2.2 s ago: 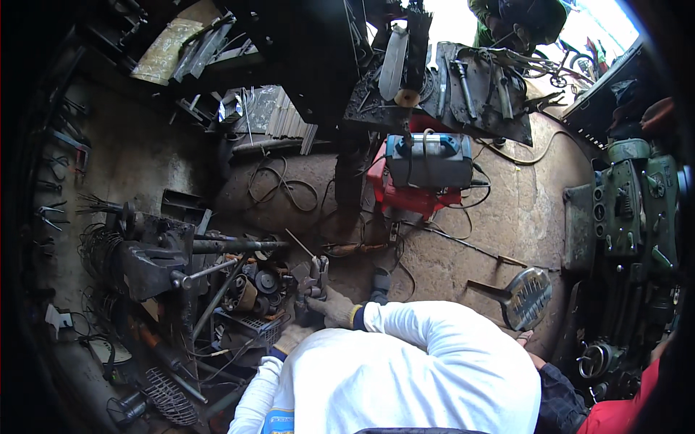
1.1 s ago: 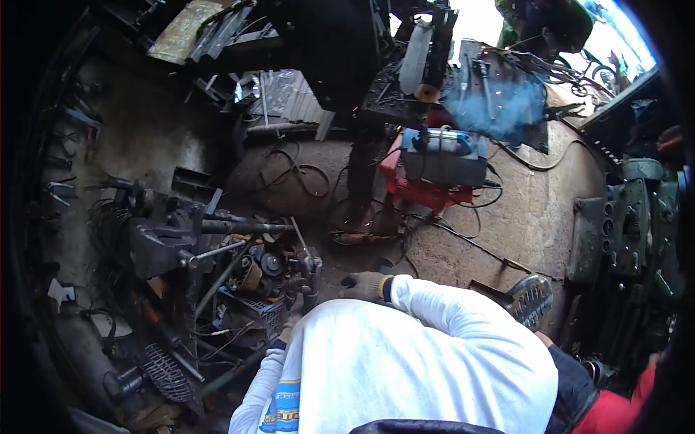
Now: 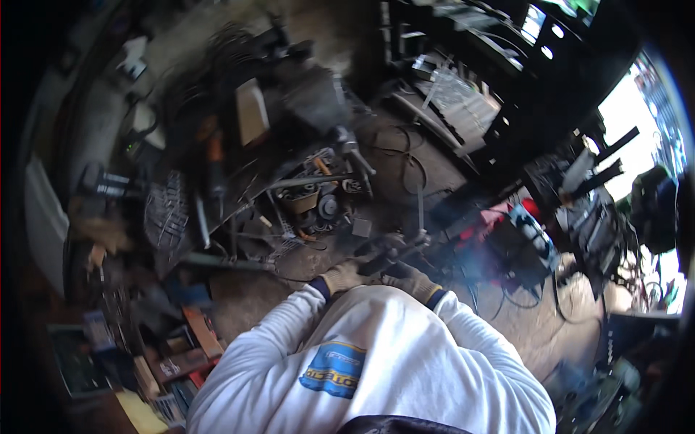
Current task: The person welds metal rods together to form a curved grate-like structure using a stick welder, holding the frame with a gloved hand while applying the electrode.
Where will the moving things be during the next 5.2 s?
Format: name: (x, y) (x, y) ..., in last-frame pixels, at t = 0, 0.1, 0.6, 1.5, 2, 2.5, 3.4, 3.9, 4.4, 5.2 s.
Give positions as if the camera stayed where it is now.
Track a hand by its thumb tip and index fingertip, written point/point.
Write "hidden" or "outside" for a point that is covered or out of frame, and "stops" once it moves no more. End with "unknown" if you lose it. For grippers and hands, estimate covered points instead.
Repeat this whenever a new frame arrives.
welding electrode holder with electrode: (395, 254) (398, 253) (383, 272) (377, 291) (365, 291) (303, 313) (250, 305) (231, 278) (236, 260) (249, 251)
left hand: (373, 278)/(373, 257) (369, 281)/(372, 262) (341, 293)/(348, 277) (280, 326)/(277, 325) (267, 329)/(269, 329) (244, 321)/(245, 316) (241, 320)/(243, 317) (239, 321)/(241, 317) (234, 322)/(237, 322) (128, 225)/(133, 222)
right hand: (382, 279)/(382, 268) (370, 282)/(371, 271) (348, 285)/(352, 279) (349, 300)/(354, 297) (338, 303)/(345, 289) (285, 316)/(292, 302) (242, 315)/(257, 298) (225, 292)/(241, 270) (231, 283)/(245, 263) (241, 269)/(255, 252)

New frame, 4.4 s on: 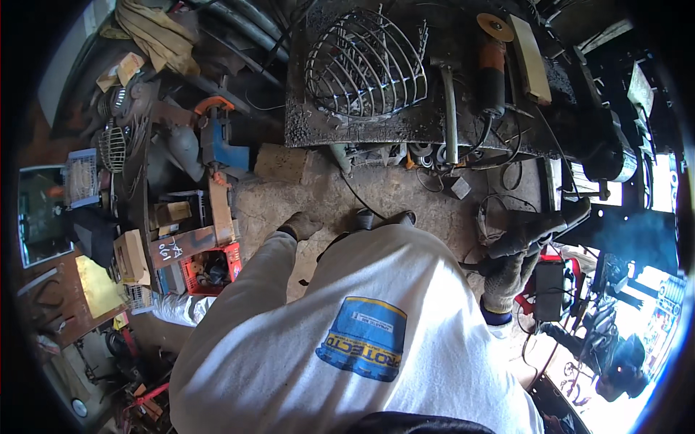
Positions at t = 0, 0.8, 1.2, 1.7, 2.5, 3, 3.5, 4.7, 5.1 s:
welding electrode holder with electrode: (540, 230) (538, 222) (532, 220) (518, 221) (516, 207) (510, 217) (491, 223) (500, 263) (500, 252)
left hand: (322, 225)/(318, 223) (301, 15)/(305, 18) (373, 19)/(375, 16) (380, 41)/(390, 41) (373, 30)/(385, 36) (365, 35)/(370, 36) (362, 32)/(368, 33) (366, 18)/(370, 16) outside
right hand: (525, 251)/(525, 229) (521, 233)/(525, 217) (506, 232)/(518, 219) (493, 227)/(506, 216) (492, 213)/(494, 206) (482, 222)/(502, 217) (461, 227)/(486, 222) (480, 263)/(489, 257) (474, 253)/(491, 251)

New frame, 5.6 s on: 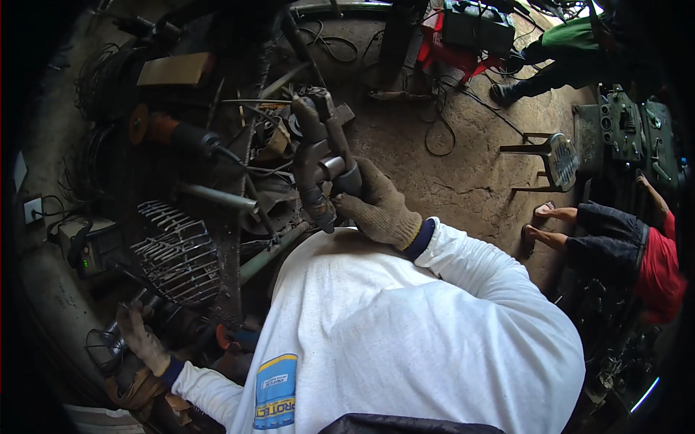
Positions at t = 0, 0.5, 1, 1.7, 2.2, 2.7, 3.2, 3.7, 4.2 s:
welding electrode holder with electrode: (323, 158) (347, 149) (362, 149) (353, 164) (355, 165) (406, 124) (381, 157) (367, 220) (355, 228)
short thin metal rod: (138, 297) hidden hidden hidden hidden hidden (232, 298) (225, 281) (221, 257)
left hand: (135, 311)/(130, 302) (347, 228)/(347, 227) (378, 209)/(375, 204) (342, 228)/(339, 227) (367, 213)/(369, 216) (320, 250)/(317, 246) (237, 305)/(237, 306) (230, 288)/(226, 288) (226, 267)/(227, 269)
right hand: (338, 201)/(335, 165) (377, 195)/(362, 153) (393, 194)/(376, 151) (383, 203)/(365, 167) (385, 200)/(366, 160) (405, 177)/(399, 146) (391, 201)/(377, 165) (365, 261)/(362, 211) (360, 260)/(351, 225)

